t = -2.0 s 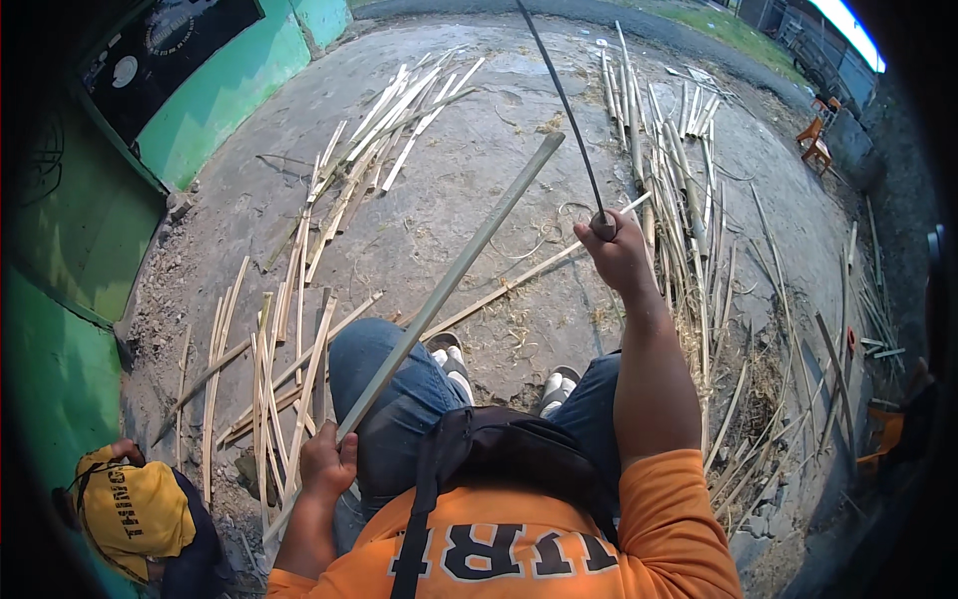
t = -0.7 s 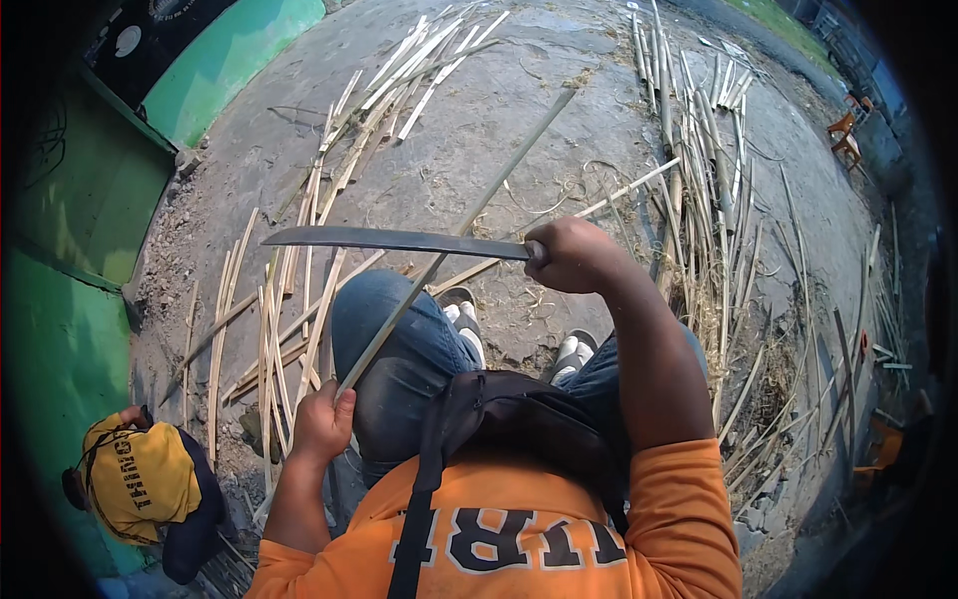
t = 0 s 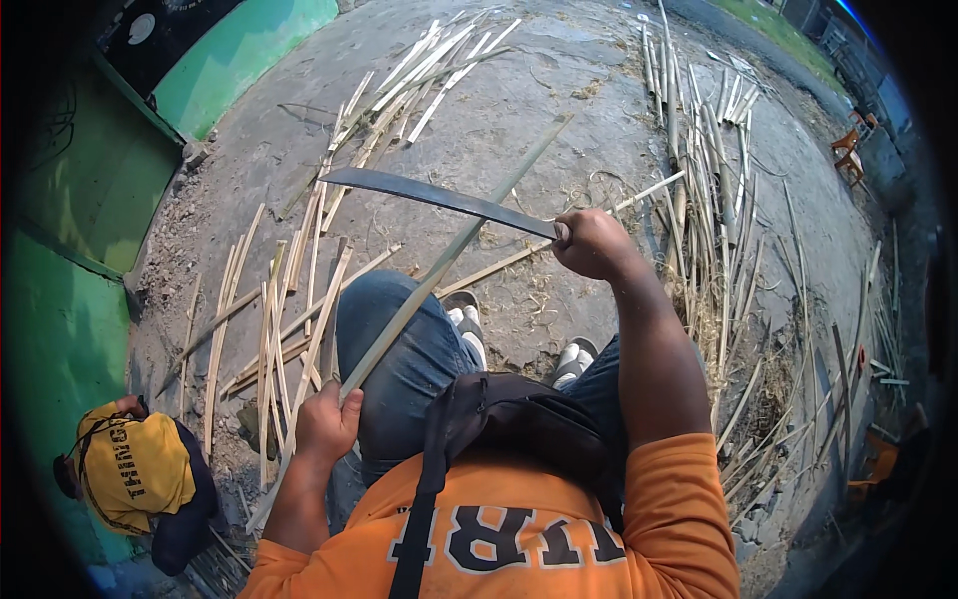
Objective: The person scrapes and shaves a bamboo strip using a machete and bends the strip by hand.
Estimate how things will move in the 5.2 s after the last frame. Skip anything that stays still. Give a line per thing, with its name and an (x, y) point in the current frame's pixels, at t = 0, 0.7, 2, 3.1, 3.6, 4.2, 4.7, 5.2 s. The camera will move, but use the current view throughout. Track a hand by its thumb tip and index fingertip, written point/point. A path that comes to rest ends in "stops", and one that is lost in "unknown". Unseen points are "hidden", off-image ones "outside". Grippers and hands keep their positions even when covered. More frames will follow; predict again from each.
long machete: (452, 199) (447, 194) (421, 226) (389, 247) (406, 218) (375, 301) (387, 250) (444, 162)
right hand: (563, 228)/(566, 237) (563, 229)/(566, 234) (535, 253)/(539, 254) (511, 262)/(518, 261) (523, 250)/(528, 253) (490, 282)/(498, 277) (511, 262)/(516, 259) (547, 223)/(552, 229)

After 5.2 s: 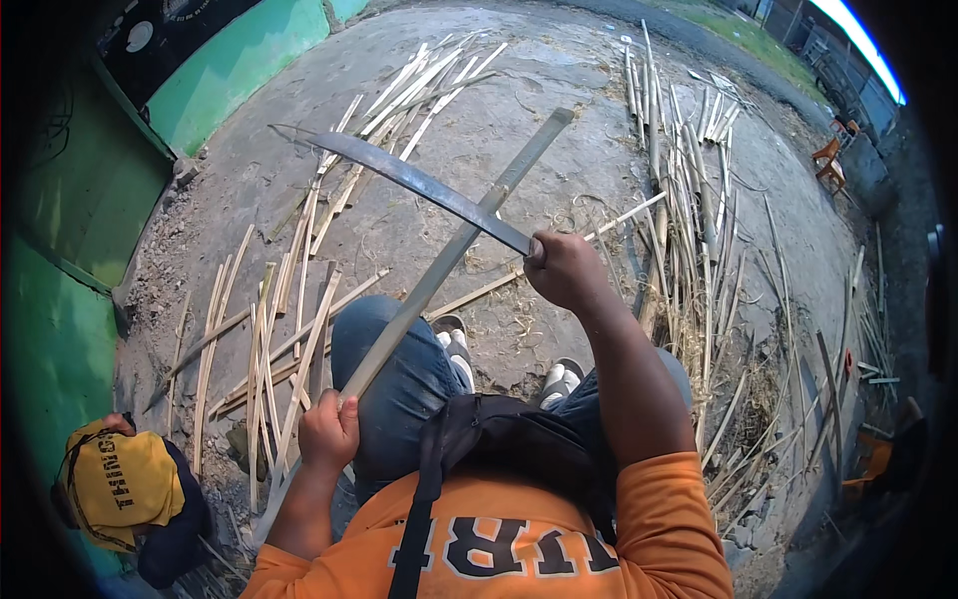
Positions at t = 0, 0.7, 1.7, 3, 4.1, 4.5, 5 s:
long machete: (434, 190) (422, 220) (553, 132) (624, 124) (536, 137) (382, 286) (366, 319)
flat bamboo strip: (431, 282) (434, 281) (449, 276) (434, 268) (444, 300) (407, 268) (410, 284)
left hand: (355, 394)/(341, 405) (355, 393)/(342, 400) (353, 387)/(338, 395) (353, 399)/(336, 399) (351, 418)/(337, 413) (358, 397)/(349, 415) (353, 394)/(348, 415)
right hand: (532, 249)/(537, 255) (535, 257)/(538, 258) (595, 221)/(597, 226) (618, 217)/(625, 224) (595, 216)/(604, 222) (505, 282)/(507, 279) (484, 298)/(489, 301)

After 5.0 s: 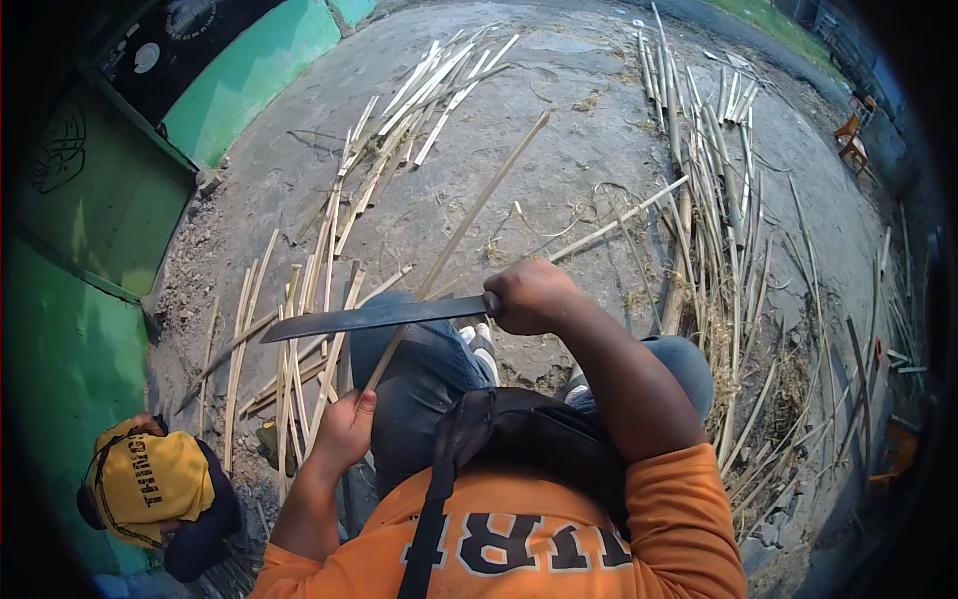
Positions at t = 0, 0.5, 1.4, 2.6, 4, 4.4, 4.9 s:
long machete: (386, 314) (383, 300) (392, 263) (441, 204) (467, 195) (391, 293) (420, 220)
flat bamboo strip: (430, 279) (436, 278) (436, 278) (446, 277) (447, 290) (446, 281) (447, 276)
right hand: (503, 291)/(509, 294) (502, 295)/(507, 296) (509, 281)/(514, 285) (541, 241)/(545, 246) (549, 244)/(553, 252) (509, 286)/(512, 286) (529, 253)/(534, 259)

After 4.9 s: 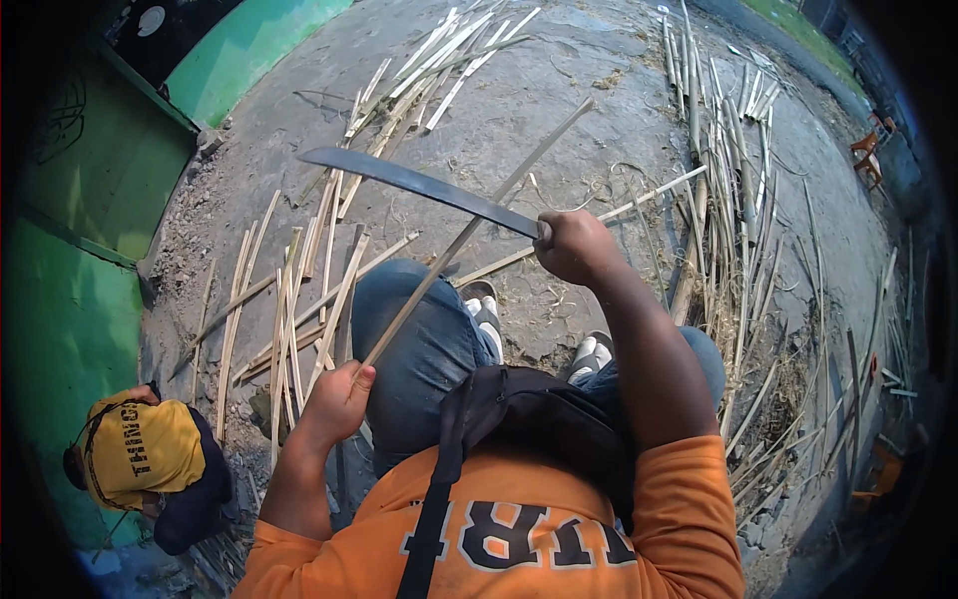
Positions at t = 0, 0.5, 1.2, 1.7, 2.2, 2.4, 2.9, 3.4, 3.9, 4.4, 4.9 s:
long machete: (428, 187) (405, 231) (382, 254) (389, 262) (392, 262) (471, 148) (441, 199) (437, 197) (468, 137) (430, 194) (417, 210)
flat bamboo strip: (455, 247) (451, 244) (452, 242) (454, 245) (454, 242) (452, 248) (452, 246) (453, 234) (444, 225) (442, 235) (443, 233)
right hand: (543, 228)/(547, 234) (528, 252)/(529, 252) (509, 259)/(515, 259) (520, 254)/(527, 255) (517, 258)/(525, 257) (570, 209)/(574, 215) (559, 232)/(564, 237) (558, 243)/(580, 229) (580, 206)/(596, 201) (542, 226)/(560, 214) (529, 238)/(550, 222)

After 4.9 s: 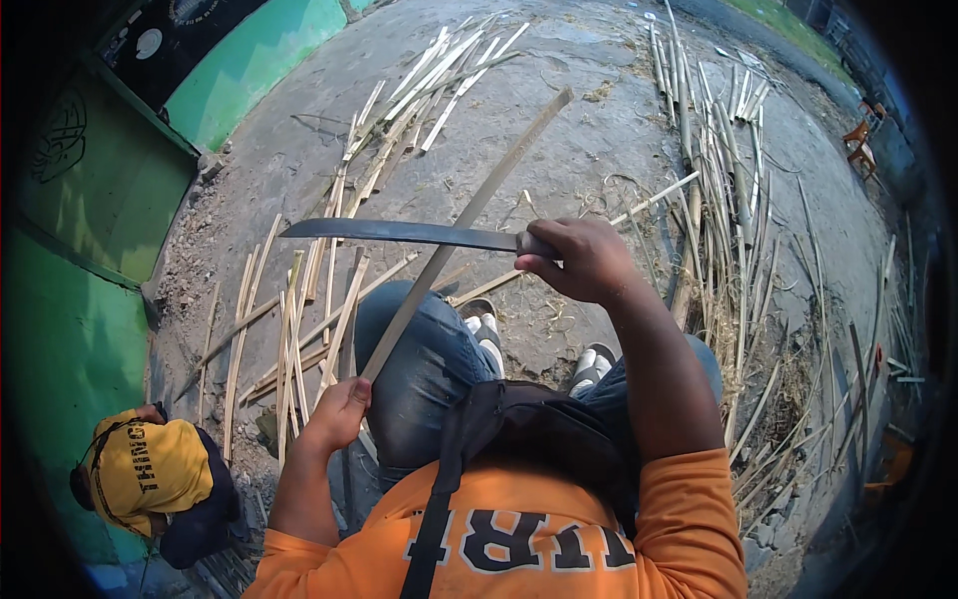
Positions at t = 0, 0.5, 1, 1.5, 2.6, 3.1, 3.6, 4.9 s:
long machete: (416, 232) (415, 216) (409, 228) (418, 219) (453, 185) (461, 174) (510, 127) (564, 103)
right hand: (526, 256)/(546, 240) (514, 257)/(536, 249) (511, 262)/(536, 249) (518, 258)/(534, 237) (544, 236)/(562, 221) (549, 226)/(566, 203) (572, 204)/(598, 208) (600, 185)/(622, 199)

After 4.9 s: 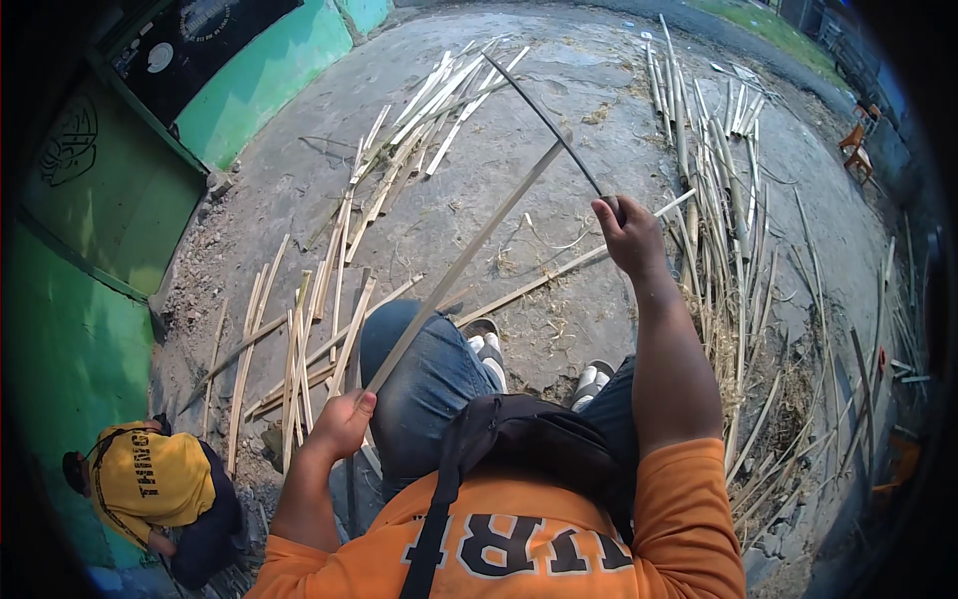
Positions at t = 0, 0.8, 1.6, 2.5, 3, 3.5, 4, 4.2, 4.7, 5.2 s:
long machete: (552, 127) (426, 212) (413, 279) (452, 210) (482, 181) (491, 178) (409, 299) (488, 180) (466, 192) (446, 203)
right hand: (589, 204)/(610, 217) (517, 274)/(542, 261) (523, 266)/(532, 264) (545, 254)/(552, 260) (562, 243)/(563, 245) (569, 239)/(571, 242) (525, 282)/(534, 284) (565, 240)/(568, 244) (552, 239)/(560, 249) (541, 245)/(549, 250)

